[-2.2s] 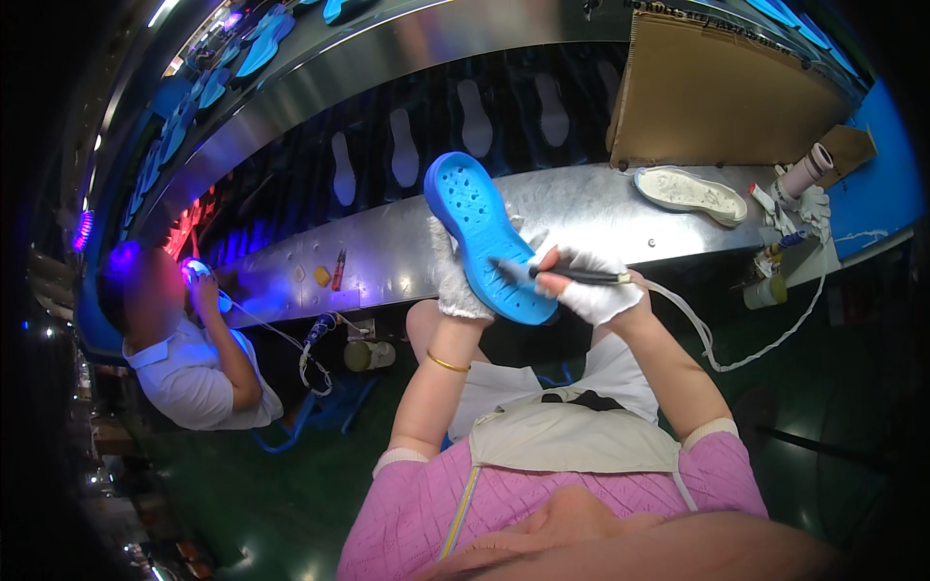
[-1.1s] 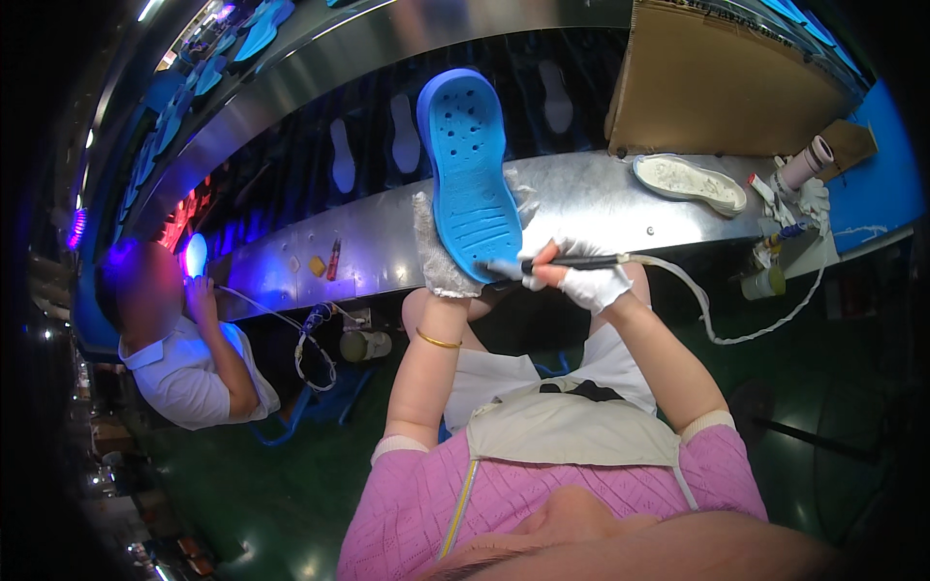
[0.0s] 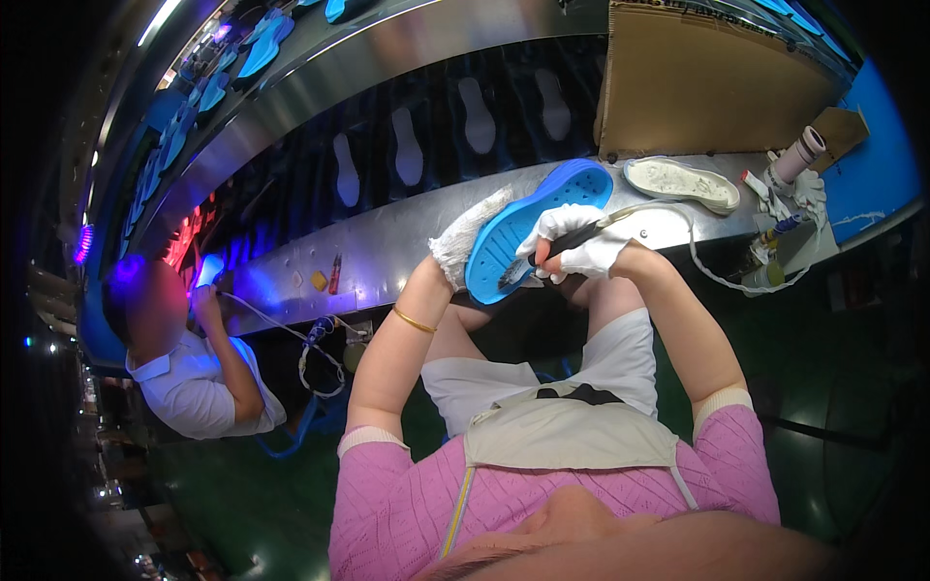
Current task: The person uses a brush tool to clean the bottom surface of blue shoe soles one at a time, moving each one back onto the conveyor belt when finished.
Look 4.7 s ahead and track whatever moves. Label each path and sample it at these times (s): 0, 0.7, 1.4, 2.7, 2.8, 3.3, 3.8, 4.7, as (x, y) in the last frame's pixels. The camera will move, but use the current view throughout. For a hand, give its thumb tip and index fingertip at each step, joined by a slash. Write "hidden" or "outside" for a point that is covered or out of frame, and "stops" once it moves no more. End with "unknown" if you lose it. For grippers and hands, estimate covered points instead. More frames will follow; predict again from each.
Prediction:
blue shoe sole: (532, 221) (497, 205) (519, 248) outside stops
black brush with hose: (558, 245) (551, 286) (591, 163) (642, 223) (632, 218) (619, 223) (617, 246) (621, 250)
left hand: (501, 191)/(531, 211) (451, 218)/(502, 203) (461, 244)/(529, 232) (520, 170)/(511, 135) (500, 239)/(479, 205) (494, 273)/(473, 251) (491, 287)/(478, 265) (491, 291)/(479, 269)
right hand: (554, 273)/(544, 262) (527, 294)/(525, 281) (569, 171)/(576, 163) (627, 232)/(641, 219) (623, 230)/(635, 214) (613, 229)/(620, 217) (613, 254)/(620, 242) (616, 255)/(622, 243)

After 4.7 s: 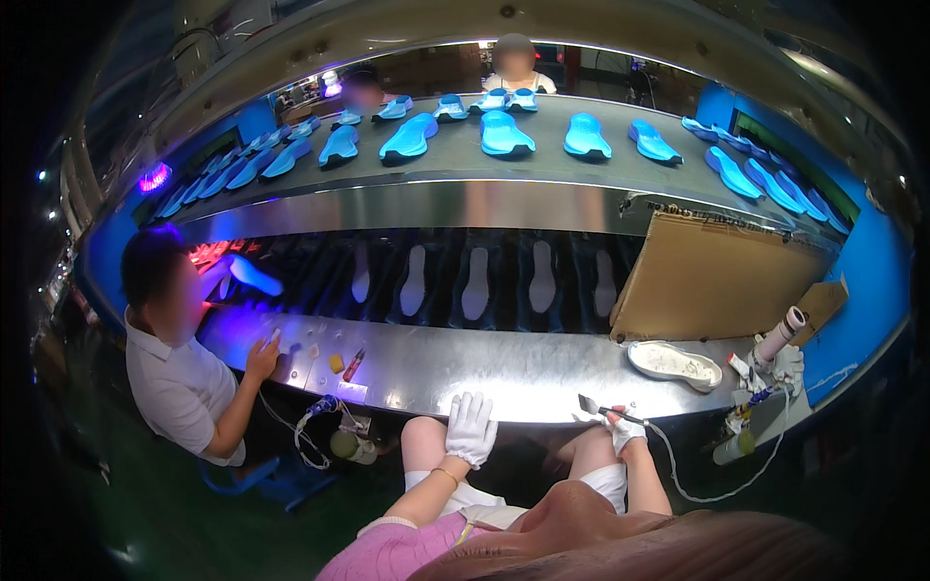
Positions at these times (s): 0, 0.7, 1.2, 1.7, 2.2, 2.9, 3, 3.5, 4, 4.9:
blue shoe sole: (504, 135) (504, 135) (504, 135) (504, 135) (504, 135) (504, 135) (504, 135) (527, 133) (495, 328) (534, 468)
black brush with hose: (612, 413) (610, 412) (610, 412) (610, 414) (610, 414) (607, 416) (605, 417) (601, 417) (614, 402) (575, 424)
right hand: (607, 415)/(614, 407) (606, 416)/(613, 408) (606, 416)/(614, 408) (605, 417)/(612, 409) (606, 417)/(613, 408) (603, 418)/(609, 409) (601, 420)/(607, 411) (597, 421)/(602, 413) (609, 401)/(613, 394) (551, 427)/(563, 420)

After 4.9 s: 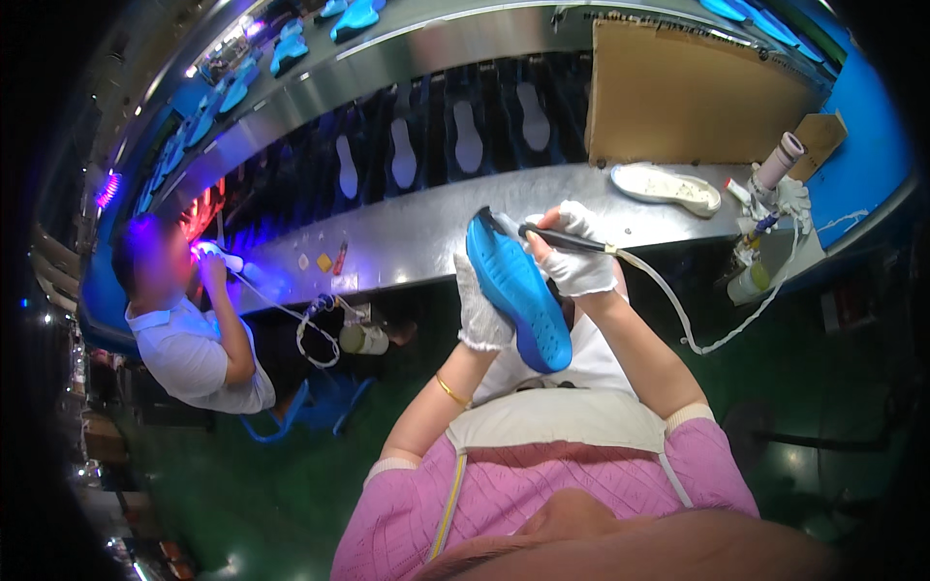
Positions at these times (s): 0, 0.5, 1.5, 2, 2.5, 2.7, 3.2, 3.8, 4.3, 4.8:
blue shoe sole: (519, 290) (496, 296) (470, 235) (433, 195) (459, 173) (493, 179) (493, 204) (458, 163) (516, 258) (489, 239)
black brush with hose: (552, 235) (526, 288) (525, 262) (527, 249) (541, 230) (538, 241) (540, 222) (558, 200) (546, 212) (538, 254)
left hand: (451, 251)/(504, 229) (438, 251)/(487, 241) (414, 242)/(484, 218) (383, 214)/(452, 159) (413, 187)/(482, 157) (457, 172)/(500, 167) (489, 163)/(495, 181) (405, 152)/(450, 145) (474, 221)/(517, 217) (442, 210)/(489, 200)
right hand: (528, 242)/(538, 232) (510, 291)/(511, 276) (511, 267)/(511, 261) (515, 256)/(513, 248) (527, 240)/(528, 235) (528, 255)/(526, 247) (526, 235)/(519, 227) (541, 217)/(545, 208) (530, 222)/(534, 208) (516, 266)/(513, 248)

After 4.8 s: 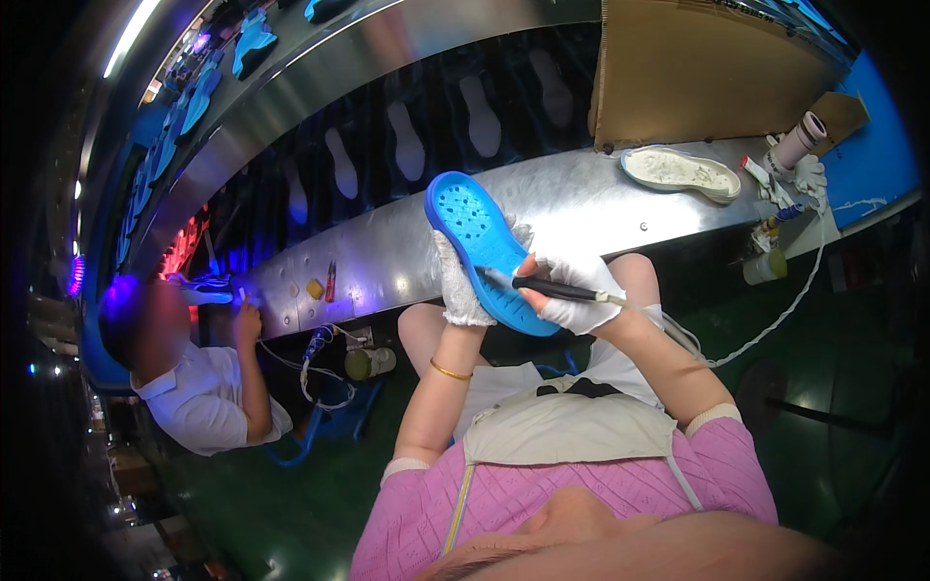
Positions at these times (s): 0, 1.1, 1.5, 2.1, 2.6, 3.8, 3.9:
blue shoe sole: (490, 254) (456, 193) (456, 188) (494, 177) (536, 210) (510, 241) (510, 241)
black brush with hose: (549, 288) (541, 270) (548, 266) (543, 276) (544, 256) (577, 157) (575, 168)
left hand: (432, 234)/(485, 212) (403, 234)/(466, 188) (396, 224)/(465, 180) (425, 178)/(496, 172) (498, 179)/(526, 201) (459, 242)/(526, 226) (458, 243)/(524, 227)
right hand: (524, 302)/(520, 283) (520, 280)/(518, 275) (527, 280)/(526, 272) (533, 290)/(531, 282) (538, 280)/(535, 271) (566, 168)/(571, 160) (563, 175)/(569, 167)

